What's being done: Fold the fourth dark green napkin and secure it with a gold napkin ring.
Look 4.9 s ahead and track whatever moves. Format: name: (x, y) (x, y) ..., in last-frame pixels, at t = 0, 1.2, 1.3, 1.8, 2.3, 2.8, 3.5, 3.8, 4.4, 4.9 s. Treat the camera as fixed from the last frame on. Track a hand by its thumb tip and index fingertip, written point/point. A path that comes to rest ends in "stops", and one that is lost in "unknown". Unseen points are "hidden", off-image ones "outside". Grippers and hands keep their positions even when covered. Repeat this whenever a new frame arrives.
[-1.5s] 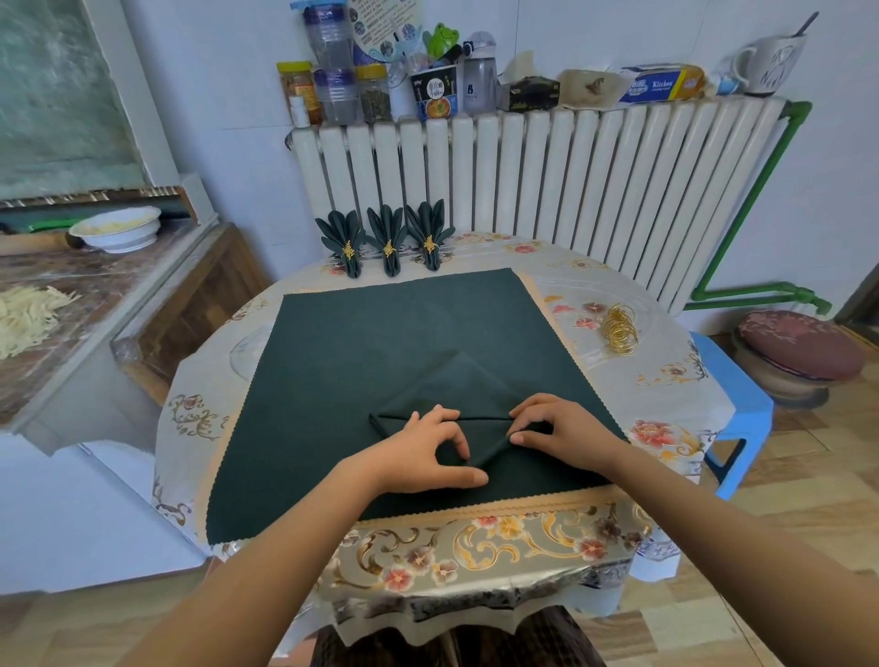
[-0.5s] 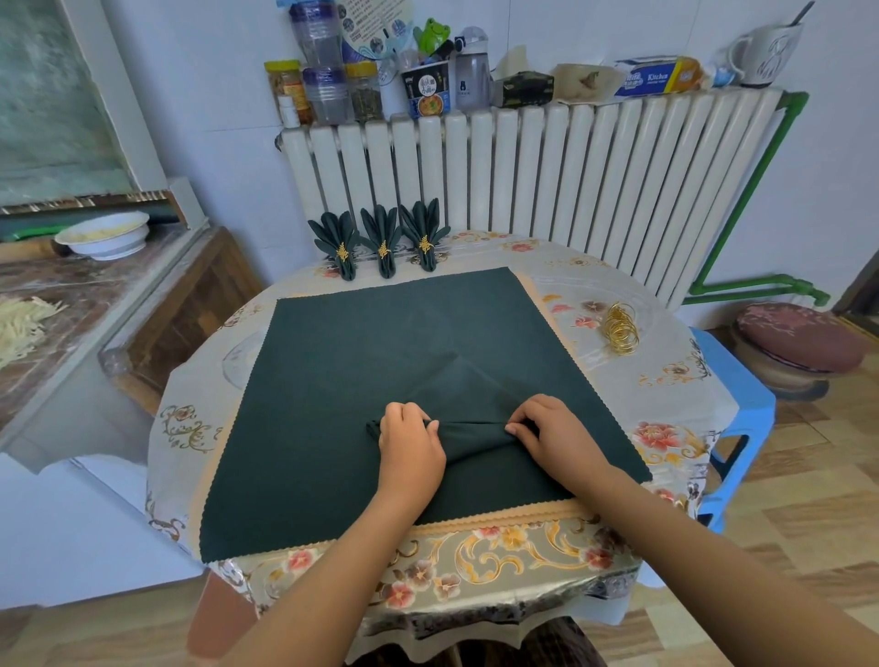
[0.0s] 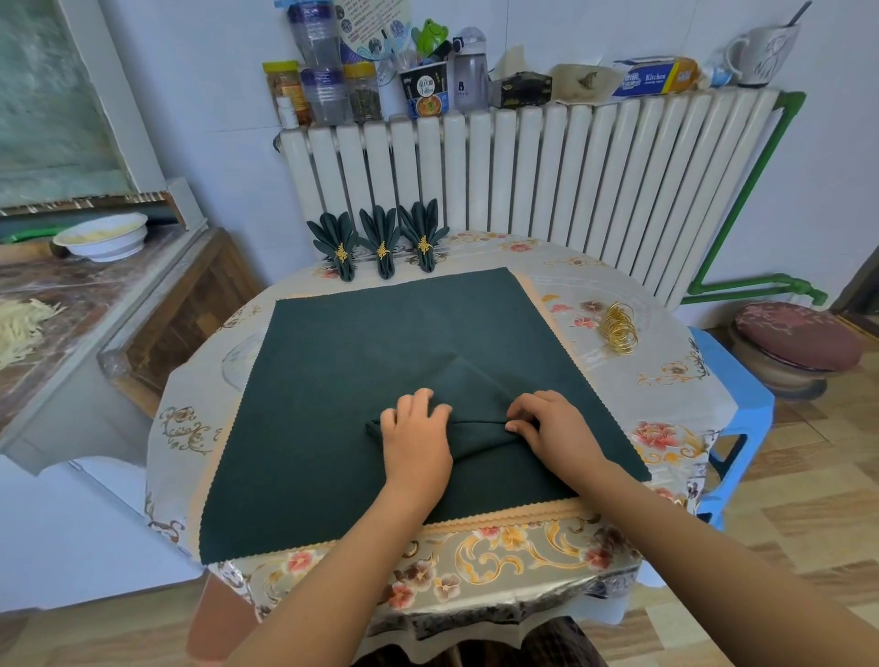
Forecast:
dark green napkin: (467, 415) (480, 430) (485, 431) (483, 431) (471, 439) (467, 436) (466, 437) (469, 438) (467, 430) (449, 439)
left hand: (436, 421)/(448, 396) (500, 388)/(491, 374) (495, 383)/(483, 377) (468, 424)/(468, 423) (471, 425)/(467, 412) (465, 424)/(461, 412) (460, 428)/(467, 390) (452, 443)/(450, 415) (421, 414)/(433, 414) (433, 433)/(403, 429)
right hand: (508, 420)/(511, 419) (505, 410)/(514, 409) (507, 408)/(521, 398) (509, 425)/(512, 419) (506, 417)/(508, 416) (501, 424)/(508, 417) (498, 426)/(506, 413) (499, 425)/(500, 416) (494, 430)/(493, 417) (493, 439)/(496, 430)

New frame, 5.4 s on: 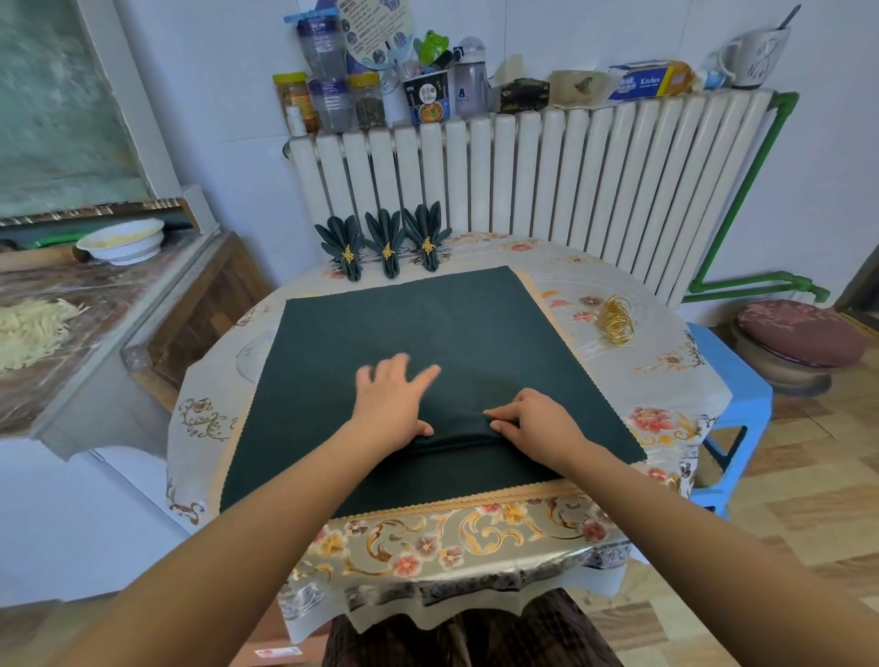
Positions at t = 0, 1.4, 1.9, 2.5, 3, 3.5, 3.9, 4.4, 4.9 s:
dark green napkin: (450, 429) (462, 420) (472, 408) (509, 372) (537, 329) (538, 326) (523, 334) (486, 358) (457, 368)
gold leaf napkin ring: hidden hidden hidden hidden hidden (623, 332) (622, 336) (538, 363) (484, 375)
left hand: (429, 420)/(433, 363) (455, 414)/(459, 404) (463, 403)/(474, 370) (509, 361)/(502, 359) (530, 317)/(508, 323) (533, 316)/(512, 324) (521, 323)/(515, 326) (482, 347)/(483, 345) (466, 369)/(478, 342)
right hand: (490, 416)/(482, 404) (484, 422)/(485, 410) (501, 436)/(498, 400) (546, 376)/(539, 365) (610, 336)/(636, 323) (613, 332)/(634, 322) (602, 342)/(617, 324) (525, 387)/(527, 350) (473, 396)/(475, 352)

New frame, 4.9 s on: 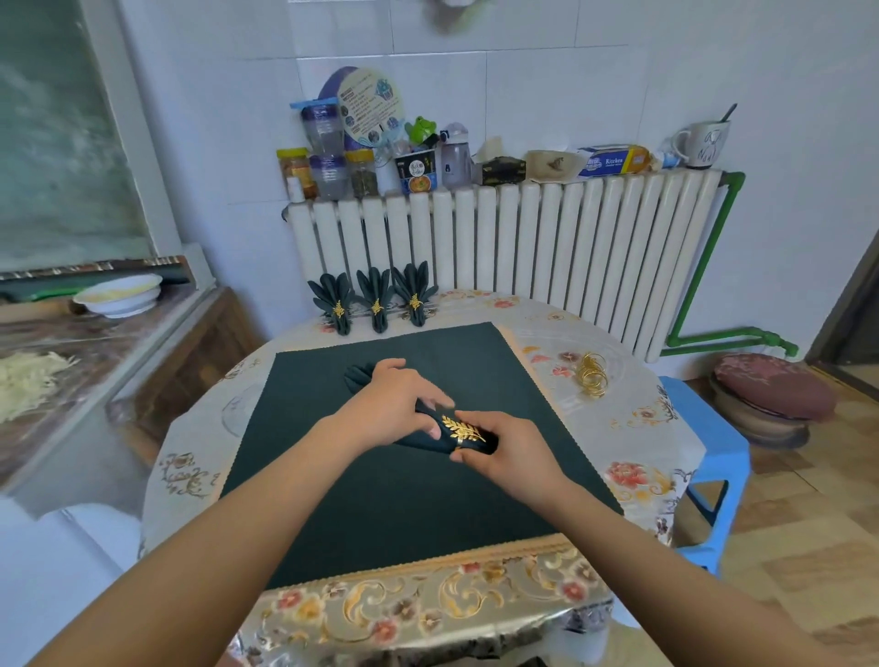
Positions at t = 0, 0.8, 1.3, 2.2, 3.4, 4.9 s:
dark green napkin: (437, 424) (435, 437) (427, 440) (445, 453) (436, 439) (456, 292)
gold leaf napkin ring: (463, 430) (465, 473) (452, 481) (453, 477) (447, 466) (459, 308)
left hand: (446, 424)/(457, 398) (423, 440)/(397, 415) (436, 436)/(416, 446) (419, 429)/(410, 427) (403, 455)/(402, 464) (411, 341)/(400, 329)
right hand: (452, 452)/(454, 408) (446, 482)/(466, 468) (437, 491)/(453, 458) (463, 425)/(462, 442) (441, 466)/(473, 458) (450, 314)/(462, 318)

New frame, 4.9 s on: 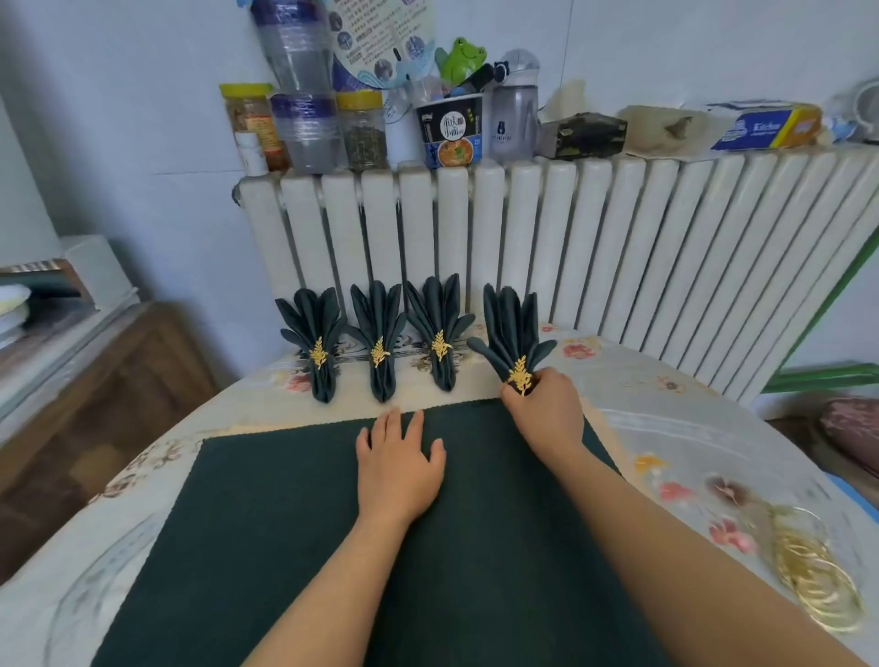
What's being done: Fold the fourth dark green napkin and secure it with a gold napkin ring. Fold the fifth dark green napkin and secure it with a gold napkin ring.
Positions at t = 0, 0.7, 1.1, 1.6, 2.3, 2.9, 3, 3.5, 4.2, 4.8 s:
dark green napkin: (515, 347) (496, 320) stops
gold leaf napkin ring: (519, 374) (499, 342) stops
dark green napkin: (439, 543) (439, 543) (439, 543) (439, 543) (439, 543) (439, 543) (439, 543) (423, 581) outside (432, 655)
left hand: (436, 432)/(416, 401) (435, 427)/(416, 398) (435, 428)/(416, 399) (432, 426)/(414, 401) (454, 615)/(463, 575) outside outside outside outside outside
right hand: (503, 384)/(522, 389) (490, 349)/(509, 352) (492, 345)/(512, 347) (496, 363)/(530, 349) (499, 597)/(503, 544) outside outside outside outside (526, 615)/(530, 582)

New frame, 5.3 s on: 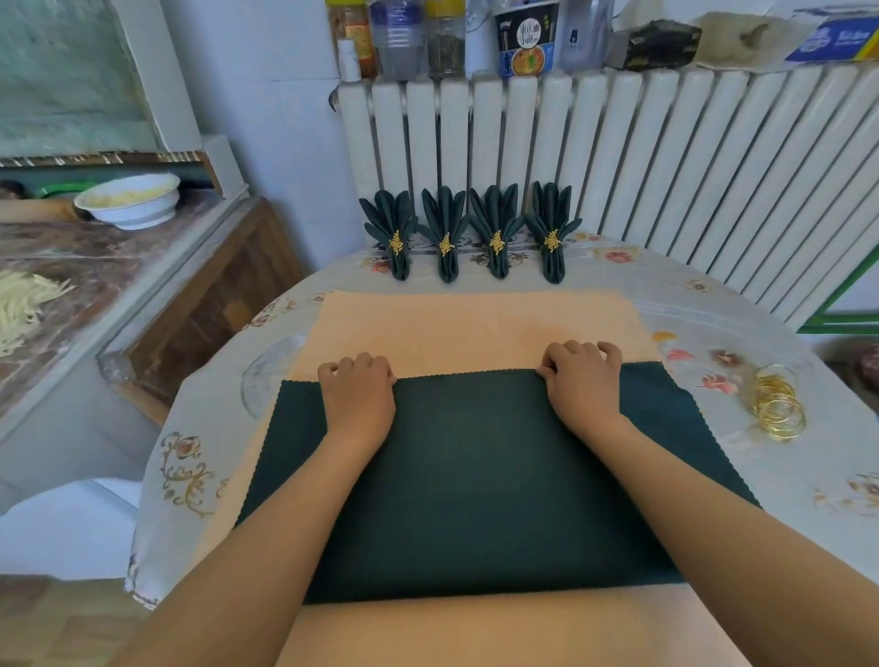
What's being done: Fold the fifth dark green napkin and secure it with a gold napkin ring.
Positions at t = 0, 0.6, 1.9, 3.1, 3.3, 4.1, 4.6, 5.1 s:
dark green napkin: (481, 468) (487, 466) (500, 466) (488, 490) (491, 491) (532, 594) (539, 555) (561, 541)
left hand: (386, 366)/(385, 371) (447, 414)/(442, 392) (477, 453)/(456, 408) (447, 592)/(438, 592) (441, 607)/(441, 605) outside (398, 568)/(392, 541) (330, 470)/(291, 447)
right hand: (546, 357)/(549, 363) (542, 389)/(542, 380) (556, 456)/(558, 419) (592, 590)/(585, 577) (612, 598)/(601, 599) outside (473, 599)/(469, 562) (458, 575)/(457, 532)

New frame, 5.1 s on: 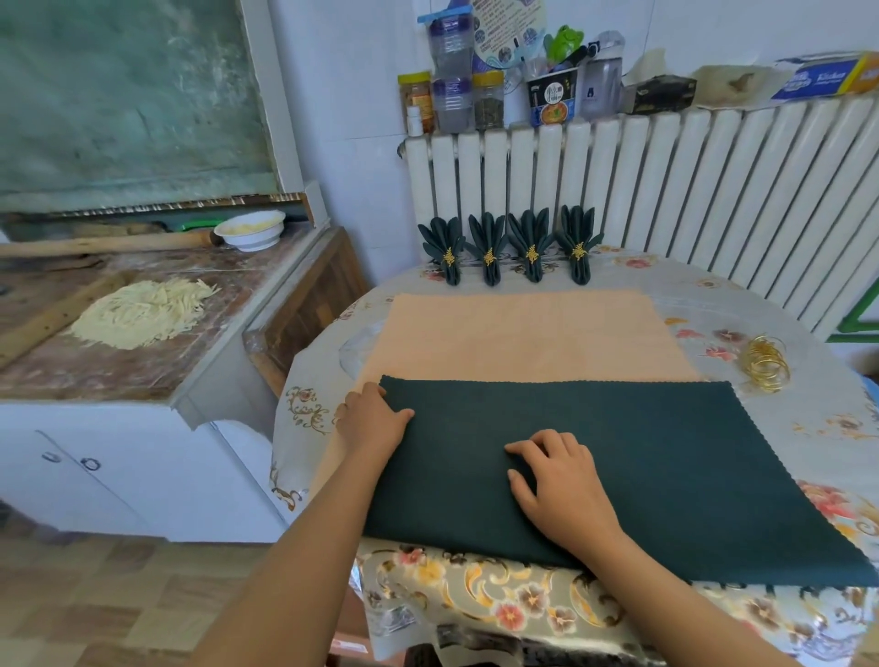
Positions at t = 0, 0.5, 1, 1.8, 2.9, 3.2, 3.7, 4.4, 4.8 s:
dark green napkin: (584, 447) (600, 453) (627, 473) stops
left hand: (411, 406)/(382, 391) (442, 419)/(444, 413) (497, 492)/(498, 482) (460, 467)/(462, 426) (494, 483)/(479, 432) (495, 484)/(483, 434) (495, 483)/(483, 435) (443, 486)/(454, 443) (472, 464)/(486, 436)
right hand: (508, 465)/(507, 442) (524, 443)/(512, 425) (521, 451)/(509, 467) (522, 489)/(542, 513) (534, 509)/(549, 516) (494, 430)/(482, 403) (541, 409)/(547, 377) (523, 509)/(527, 442) (516, 502)/(549, 500)

